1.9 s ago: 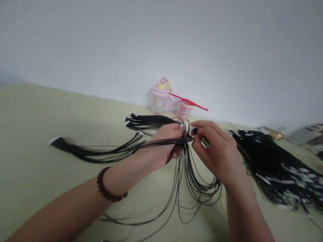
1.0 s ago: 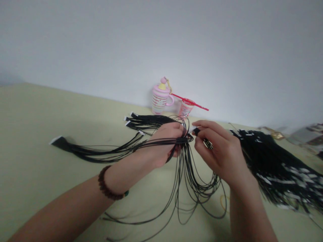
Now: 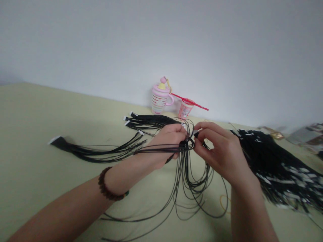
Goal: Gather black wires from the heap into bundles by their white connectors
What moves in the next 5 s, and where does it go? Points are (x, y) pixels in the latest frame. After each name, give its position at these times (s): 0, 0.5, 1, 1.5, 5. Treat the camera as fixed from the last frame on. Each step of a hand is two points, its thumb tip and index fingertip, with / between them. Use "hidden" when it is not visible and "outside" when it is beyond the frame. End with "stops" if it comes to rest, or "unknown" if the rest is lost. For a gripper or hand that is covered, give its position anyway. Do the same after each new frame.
bunch of black wires with white connectors: (185, 147) (182, 145) (175, 138) stops
right hand: (198, 140)/(199, 146) (196, 140)/(197, 144) (183, 150)/(176, 149) (181, 151)/(175, 144) (206, 140)/(204, 150)

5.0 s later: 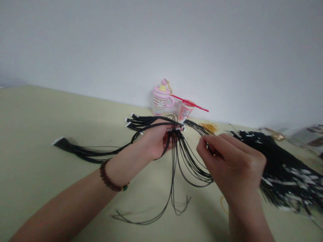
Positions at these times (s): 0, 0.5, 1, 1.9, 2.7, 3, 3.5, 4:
right hand: (206, 141)/(204, 150) (204, 141)/(203, 151) (202, 142)/(202, 151) (199, 137)/(195, 142) (198, 137)/(194, 143) (199, 136)/(192, 138) (194, 134)/(187, 136) (185, 140)/(181, 136)

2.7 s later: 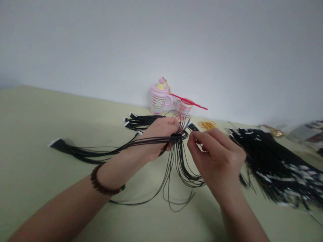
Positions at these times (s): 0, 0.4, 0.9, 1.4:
left hand: (183, 130)/(183, 133) (185, 131)/(186, 131) (185, 129)/(182, 129) (182, 127)/(180, 126)
right hand: (196, 136)/(192, 142) (197, 134)/(190, 137) (192, 133)/(185, 135) (183, 139)/(179, 134)

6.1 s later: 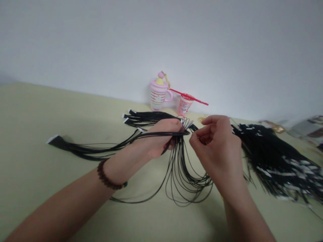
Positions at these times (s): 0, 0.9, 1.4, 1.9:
bunch of black wires with white connectors: (178, 139) (172, 133) (173, 134) (174, 134)
left hand: (187, 130)/(184, 130) (178, 121)/(179, 119) unknown
right hand: (199, 137)/(203, 124) (173, 148)/(174, 138) (184, 160)/(186, 144) (179, 149)/(176, 143)

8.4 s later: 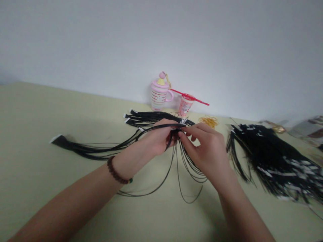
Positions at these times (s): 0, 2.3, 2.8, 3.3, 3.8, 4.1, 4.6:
bunch of black wires with white connectors: (176, 135) (177, 133) (177, 132) (178, 132) (179, 133) (179, 134) (182, 138)
left hand: (181, 123)/(180, 122) (183, 123)/(182, 119) (184, 121)/(182, 119) (183, 121)/(183, 123) (183, 124)/(182, 126) (183, 124)/(182, 126) (188, 129)/(187, 131)
right hand: (184, 136)/(180, 133) (208, 126)/(207, 132) (207, 127)/(206, 133) (205, 128)/(204, 135) (203, 130)/(203, 136) (201, 132)/(201, 138) (197, 129)/(196, 131)

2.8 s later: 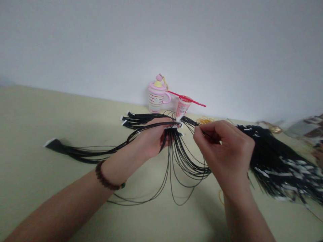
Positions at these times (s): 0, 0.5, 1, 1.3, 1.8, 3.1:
bunch of black wires with white connectors: (173, 134) (173, 134) (174, 135) (174, 136) (177, 140) (177, 144)
left hand: (179, 123)/(177, 121) (179, 123)/(178, 124) (178, 126)/(177, 128) (179, 126)/(177, 128) (184, 131)/(182, 133) (187, 135)/(182, 138)
right hand: (201, 129)/(201, 135) (199, 130)/(199, 137) (198, 132)/(198, 137) (196, 134)/(196, 139) (192, 131)/(191, 133) (191, 135)/(188, 140)

